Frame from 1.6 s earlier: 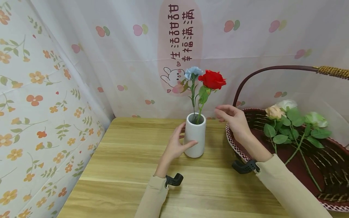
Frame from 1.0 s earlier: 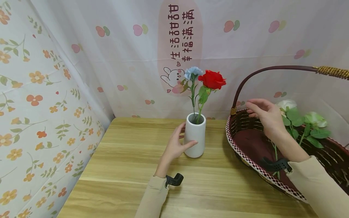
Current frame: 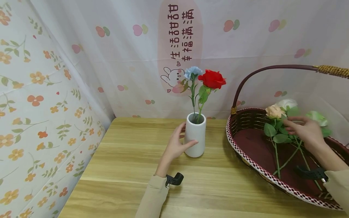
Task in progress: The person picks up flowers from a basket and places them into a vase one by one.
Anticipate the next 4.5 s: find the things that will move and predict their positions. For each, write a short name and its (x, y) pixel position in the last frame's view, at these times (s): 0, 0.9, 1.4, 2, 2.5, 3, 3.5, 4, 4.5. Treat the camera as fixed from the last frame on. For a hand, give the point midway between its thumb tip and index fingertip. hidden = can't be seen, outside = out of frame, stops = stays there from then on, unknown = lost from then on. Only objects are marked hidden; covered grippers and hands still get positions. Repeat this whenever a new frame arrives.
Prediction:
peach rose: (274, 130) (274, 130) (275, 129) (277, 128) (282, 117) (284, 112) (287, 106) (280, 105) (267, 110)
right hand: (287, 119) (283, 137) unknown

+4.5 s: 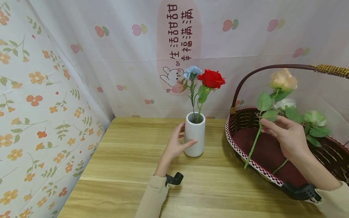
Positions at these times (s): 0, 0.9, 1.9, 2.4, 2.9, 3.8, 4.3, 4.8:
peach rose: (266, 110) (248, 101) (244, 80) (242, 77) (240, 73) (224, 89) (220, 94) (219, 95)
right hand: (266, 121) (248, 115) (237, 91) (234, 85) (234, 82) (218, 100) (212, 108) (212, 111)

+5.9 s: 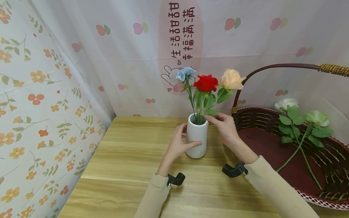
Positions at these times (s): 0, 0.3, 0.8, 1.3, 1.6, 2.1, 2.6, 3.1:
right hand: (209, 119) (209, 118) (214, 117) (227, 114) (236, 112) (256, 107) (284, 103) (303, 108)

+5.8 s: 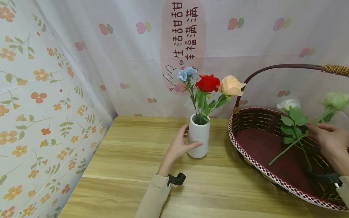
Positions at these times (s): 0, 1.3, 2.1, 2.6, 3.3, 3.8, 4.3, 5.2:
light green rose: (309, 131) (305, 112) (287, 114) (268, 121) (259, 109) (263, 91) (271, 82) (258, 87)
right hand: (315, 126) (313, 107) (290, 111) (271, 120) (265, 106) (266, 89) (270, 82) (256, 88)

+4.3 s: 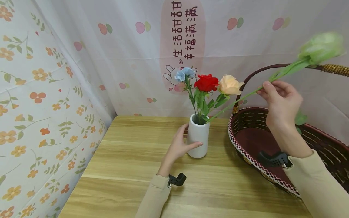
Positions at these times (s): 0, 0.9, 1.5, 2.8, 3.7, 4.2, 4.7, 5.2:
light green rose: (270, 82) (257, 87) (249, 90) (226, 99) (218, 101) (216, 102) stops
right hand: (269, 81) (256, 88) (245, 93) (222, 107) (213, 110) (212, 111) (210, 112) (210, 114)

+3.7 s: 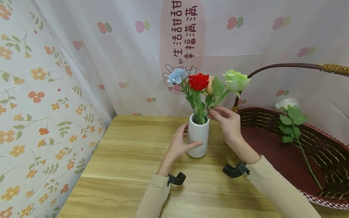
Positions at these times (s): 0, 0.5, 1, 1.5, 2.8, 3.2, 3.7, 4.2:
right hand: (213, 110) (212, 111) (210, 112) (210, 114) (245, 107) (271, 102) (295, 104) (306, 110)

